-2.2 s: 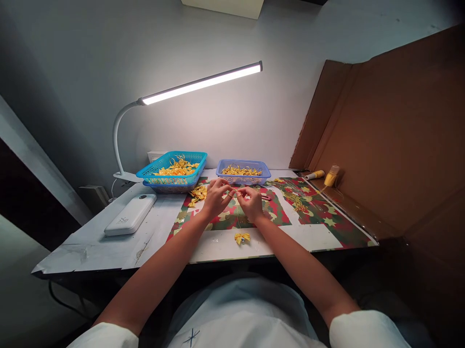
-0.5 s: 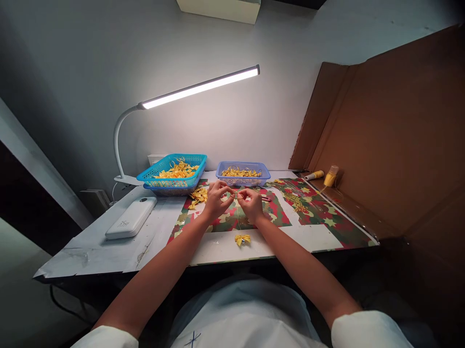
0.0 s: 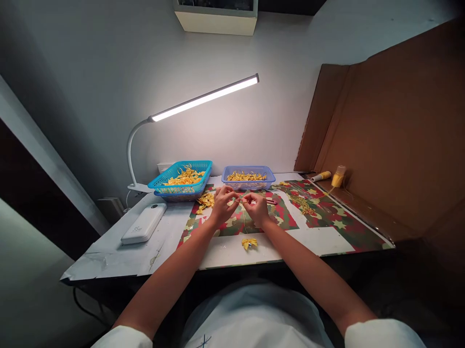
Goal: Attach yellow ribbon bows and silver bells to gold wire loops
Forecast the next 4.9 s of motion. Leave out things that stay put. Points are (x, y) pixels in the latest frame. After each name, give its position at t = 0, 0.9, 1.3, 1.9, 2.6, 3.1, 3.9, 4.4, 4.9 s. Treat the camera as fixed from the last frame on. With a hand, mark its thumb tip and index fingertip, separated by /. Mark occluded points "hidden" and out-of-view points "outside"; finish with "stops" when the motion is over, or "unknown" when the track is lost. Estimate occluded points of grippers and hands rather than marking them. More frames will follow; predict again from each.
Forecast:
yellow ribbon bow: (249, 244) (244, 218) (243, 206) stops
left hand: (239, 197)/(240, 201) (248, 224)/(241, 221) (246, 211)/(240, 211) (247, 212)/(240, 213) (246, 204)/(241, 207) stops
right hand: (243, 199)/(243, 203) (249, 199)/(249, 203) (248, 205)/(252, 210) (246, 207)/(250, 211) (247, 204)/(250, 207) stops

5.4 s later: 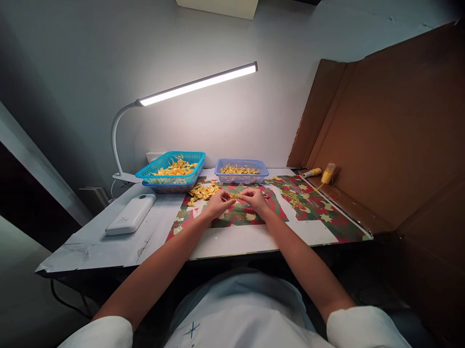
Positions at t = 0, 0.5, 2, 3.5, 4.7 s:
yellow ribbon bow: (235, 197) (235, 196) (234, 200) (219, 189) (229, 187)
left hand: (236, 200)/(230, 199) (238, 196)/(236, 200) (233, 205)/(230, 208) (219, 187)/(217, 190) (232, 188)/(230, 188)
right hand: (238, 196)/(242, 200) (237, 195)/(241, 198) (236, 203)/(234, 205) (263, 186)/(267, 191) (242, 189)/(236, 192)

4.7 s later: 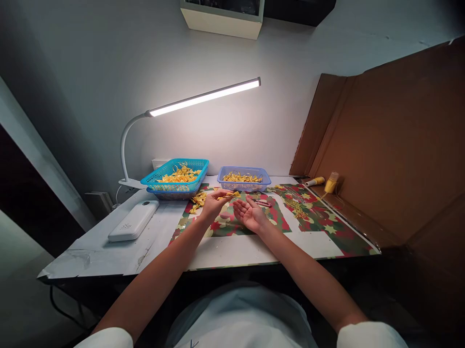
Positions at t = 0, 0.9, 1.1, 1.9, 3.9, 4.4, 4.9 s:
right hand: (245, 198)/(238, 200) (244, 195)/(248, 198) (241, 196)/(246, 203) (243, 199)/(248, 206) (272, 185)/(268, 188) (241, 204)/(247, 212) (241, 206)/(247, 213)

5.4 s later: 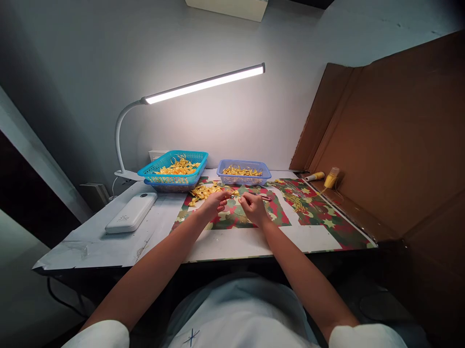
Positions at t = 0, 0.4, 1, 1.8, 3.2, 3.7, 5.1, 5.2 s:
right hand: (242, 198)/(248, 206) (242, 199)/(249, 206) (241, 198)/(243, 205) (239, 198)/(236, 202) (243, 199)/(239, 205) (240, 199)/(238, 202) stops

